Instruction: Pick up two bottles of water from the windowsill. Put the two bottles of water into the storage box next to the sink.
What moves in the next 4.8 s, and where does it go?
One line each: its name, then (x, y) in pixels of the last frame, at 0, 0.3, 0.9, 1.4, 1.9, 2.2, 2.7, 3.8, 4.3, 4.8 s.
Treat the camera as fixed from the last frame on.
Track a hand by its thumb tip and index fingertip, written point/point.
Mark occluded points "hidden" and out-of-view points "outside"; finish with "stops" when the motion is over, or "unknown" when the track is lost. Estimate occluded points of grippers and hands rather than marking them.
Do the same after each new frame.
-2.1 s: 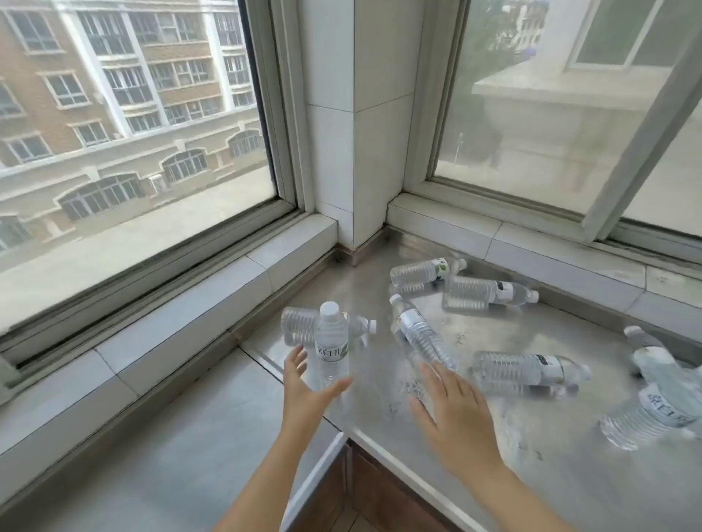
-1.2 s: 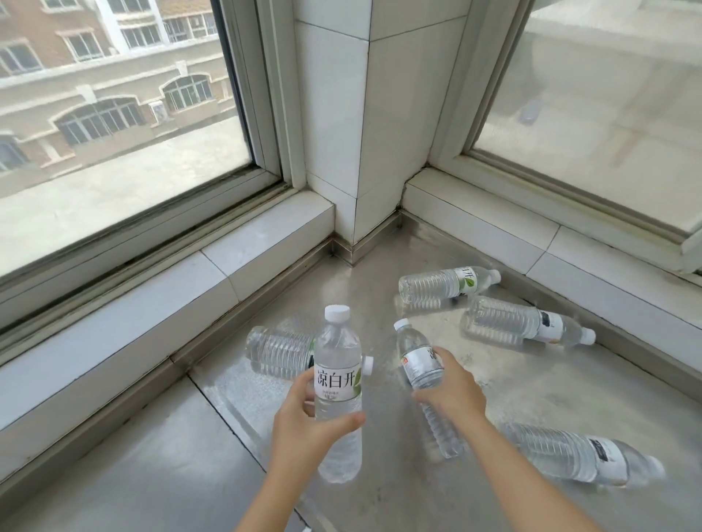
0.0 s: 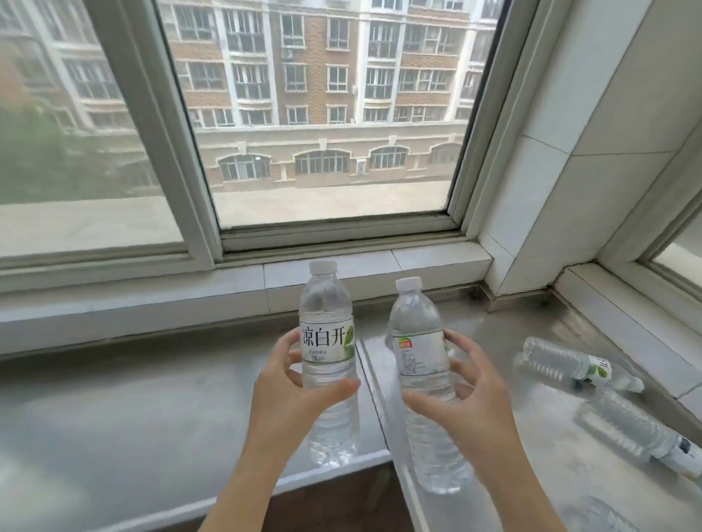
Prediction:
clear water bottle with white cap: (329, 363) (118, 440) hidden hidden hidden hidden hidden hidden hidden hidden
clear water bottle with white cap: (428, 384) (262, 418) outside hidden hidden hidden hidden hidden hidden hidden
left hand: (359, 384)/(313, 328) (163, 459)/(98, 390) unknown
right hand: (403, 403)/(438, 332) (211, 460)/(251, 359) unknown

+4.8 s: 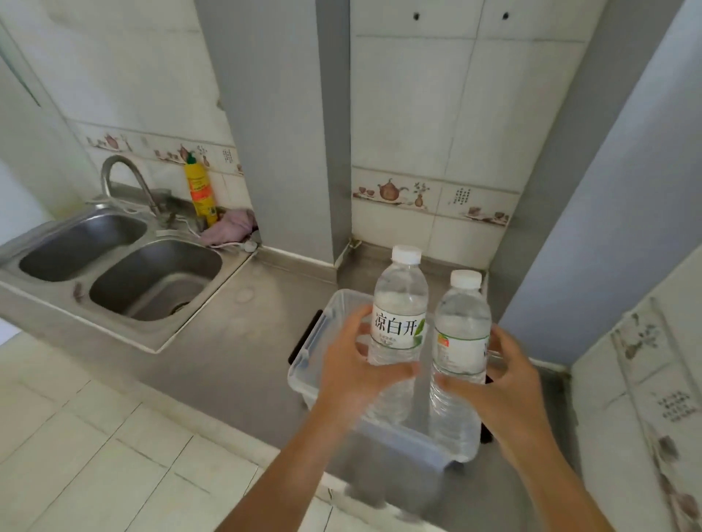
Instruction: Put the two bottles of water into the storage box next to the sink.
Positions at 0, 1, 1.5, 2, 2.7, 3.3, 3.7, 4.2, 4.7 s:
clear water bottle with white cap: (396, 336) (423, 325) (420, 325) (420, 325) hidden hidden hidden hidden hidden
clear water bottle with white cap: (458, 364) (459, 339) (455, 337) (455, 337) hidden hidden hidden hidden hidden
left hand: (420, 370)/(384, 310) (432, 352)/(416, 311) (431, 339)/(426, 294) outside unknown
right hand: (433, 381)/(470, 322) (433, 338)/(466, 322) (480, 361)/(508, 344) outside unknown

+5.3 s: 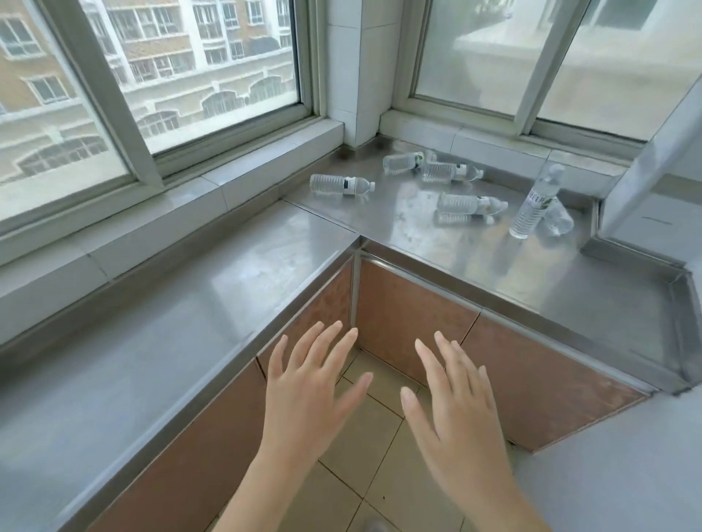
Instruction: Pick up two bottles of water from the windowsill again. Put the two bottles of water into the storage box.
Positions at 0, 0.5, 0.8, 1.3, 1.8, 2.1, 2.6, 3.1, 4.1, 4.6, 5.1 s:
clear water bottle with blacked-out label: (341, 185) (341, 185) (341, 185) (341, 185) (343, 185) (369, 155) (414, 159) (418, 164) (442, 133) (438, 137) (517, 188)
clear water bottle with blacked-out label: (472, 205) (472, 205) (472, 205) (472, 205) (472, 205) (472, 205) (474, 202) (459, 209) (482, 154) (490, 170) (584, 267)
left hand: (366, 375)/(352, 335) (358, 237)/(348, 223) (365, 198)/(358, 188) (371, 189)/(366, 172) (338, 195)/(347, 186) (372, 172)/(371, 153) (422, 168)/(415, 161) (429, 169)/(418, 165) (453, 140)/(445, 123) (449, 148)/(450, 125) (527, 202)/(548, 181)
right hand: (410, 388)/(416, 342) (388, 233)/(392, 217) (391, 193)/(397, 186) (401, 177)/(405, 173) (397, 180)/(401, 180) (402, 176)/(407, 174) (439, 196)/(444, 201) (452, 205)/(471, 194) (467, 153)/(493, 125) (463, 163)/(504, 133) (534, 239)/(620, 215)

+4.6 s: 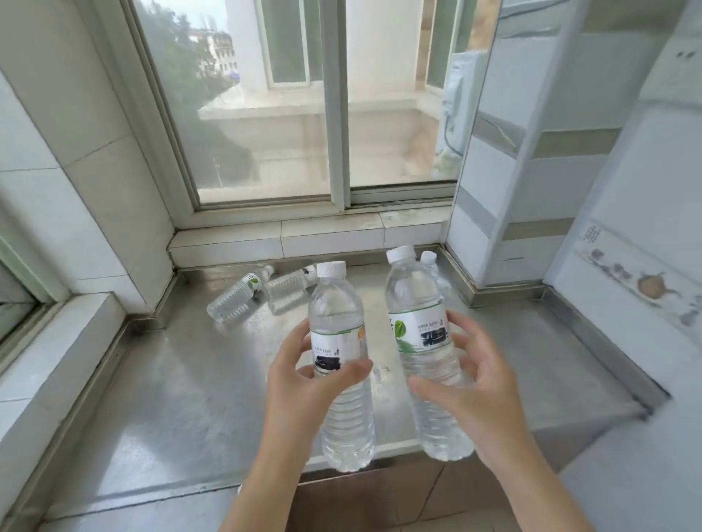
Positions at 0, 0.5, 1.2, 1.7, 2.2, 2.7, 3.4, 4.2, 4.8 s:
clear water bottle with blacked-out label: (341, 366) (625, 511) hidden hidden hidden hidden hidden hidden hidden
clear water bottle with blacked-out label: (427, 353) outside hidden hidden hidden hidden hidden hidden hidden
left hand: (368, 373)/(335, 319) outside/(609, 423) unknown
right hand: (406, 389)/(437, 315) outside unknown

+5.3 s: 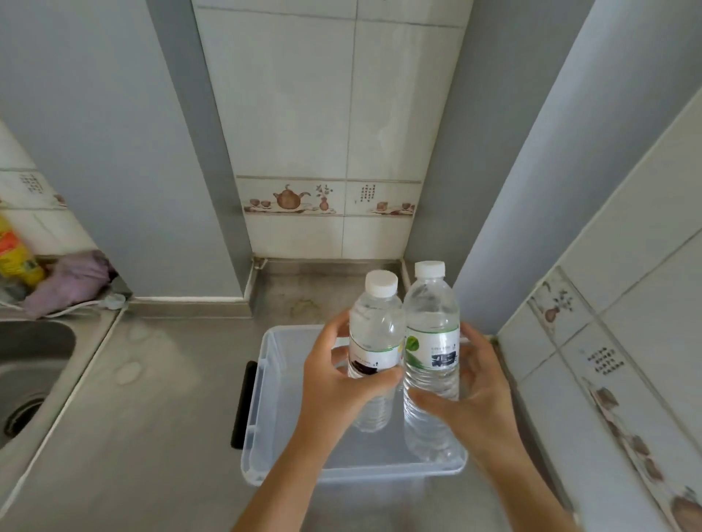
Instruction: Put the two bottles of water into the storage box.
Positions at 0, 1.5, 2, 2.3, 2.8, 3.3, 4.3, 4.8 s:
clear water bottle with blacked-out label: (374, 351) (377, 374) (375, 370) (375, 370) (375, 370) hidden hidden hidden
clear water bottle with blacked-out label: (431, 360) (417, 380) (414, 377) (414, 377) (414, 377) hidden hidden hidden
left hand: (400, 379)/(365, 319) (398, 402)/(366, 348) (394, 386)/(379, 350) (468, 453)/(457, 409) outside unknown
right hand: (409, 401)/(447, 329) (395, 384)/(419, 343) (441, 391)/(456, 365) (536, 494)/(546, 439) outside unknown

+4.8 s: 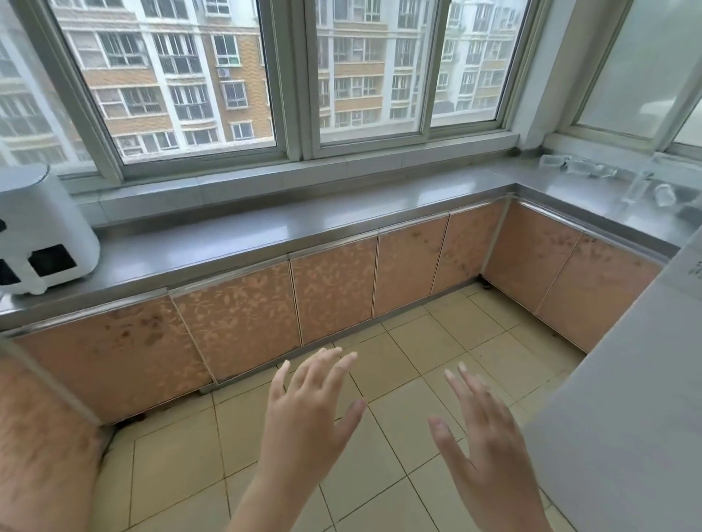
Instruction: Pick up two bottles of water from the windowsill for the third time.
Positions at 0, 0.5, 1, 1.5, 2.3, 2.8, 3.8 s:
left hand: (359, 402)/(352, 363) (402, 276)/(395, 258) (436, 207)/(435, 199) (500, 187)/(497, 182) (548, 165)/(548, 161) (582, 168)/(582, 166) (645, 183)/(646, 165)
right hand: (440, 416)/(443, 372) (462, 282)/(467, 265) (470, 208)/(480, 201) (524, 187)/(532, 182) (572, 163)/(582, 163) (607, 163)/(615, 167) (652, 175)/(660, 178)

